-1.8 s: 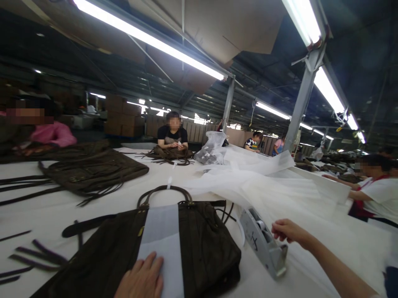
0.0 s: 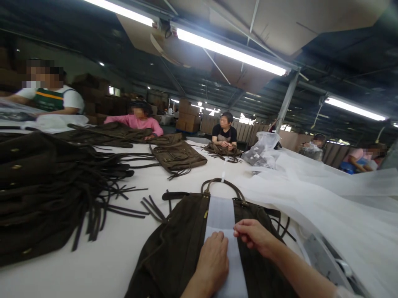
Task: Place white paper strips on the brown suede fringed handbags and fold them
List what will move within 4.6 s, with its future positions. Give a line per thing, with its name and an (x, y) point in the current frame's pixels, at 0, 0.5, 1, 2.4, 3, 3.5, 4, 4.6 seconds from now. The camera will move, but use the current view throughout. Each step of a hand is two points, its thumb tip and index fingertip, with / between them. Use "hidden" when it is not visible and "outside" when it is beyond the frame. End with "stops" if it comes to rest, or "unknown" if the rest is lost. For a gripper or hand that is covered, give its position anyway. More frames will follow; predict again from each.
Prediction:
piece of clear tape: hidden hidden hidden hidden hidden outside (295, 271) (209, 236)
left hand: (225, 255)/(228, 247) (227, 254)/(235, 241) (227, 254)/(236, 241) (223, 245)/(233, 235) (223, 238)/(224, 237) (224, 236)/(224, 237) (224, 260)/(224, 248) (221, 267)/(221, 254)
right hand: (236, 229)/(236, 233) (233, 226)/(233, 231) (232, 225)/(235, 226) (291, 216)/(285, 218) (361, 262)/(368, 281) outside unknown

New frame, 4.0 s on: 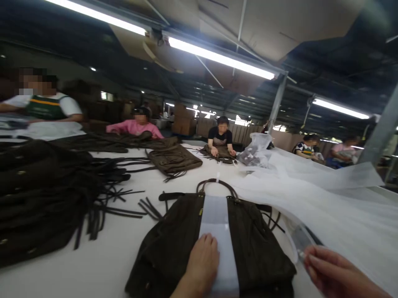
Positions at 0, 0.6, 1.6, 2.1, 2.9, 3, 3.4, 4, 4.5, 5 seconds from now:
piece of clear tape: (280, 257) (203, 232) (206, 223) (207, 224) hidden hidden hidden hidden hidden hidden
left hand: (217, 251)/(217, 242) (214, 259)/(215, 248) (217, 257)/(216, 245) (218, 257)/(216, 244) (215, 256)/(216, 243) (213, 253)/(215, 241) (219, 243)/(217, 240) (278, 258)/(288, 257) (274, 250)/(282, 249) (265, 243)/(271, 229)

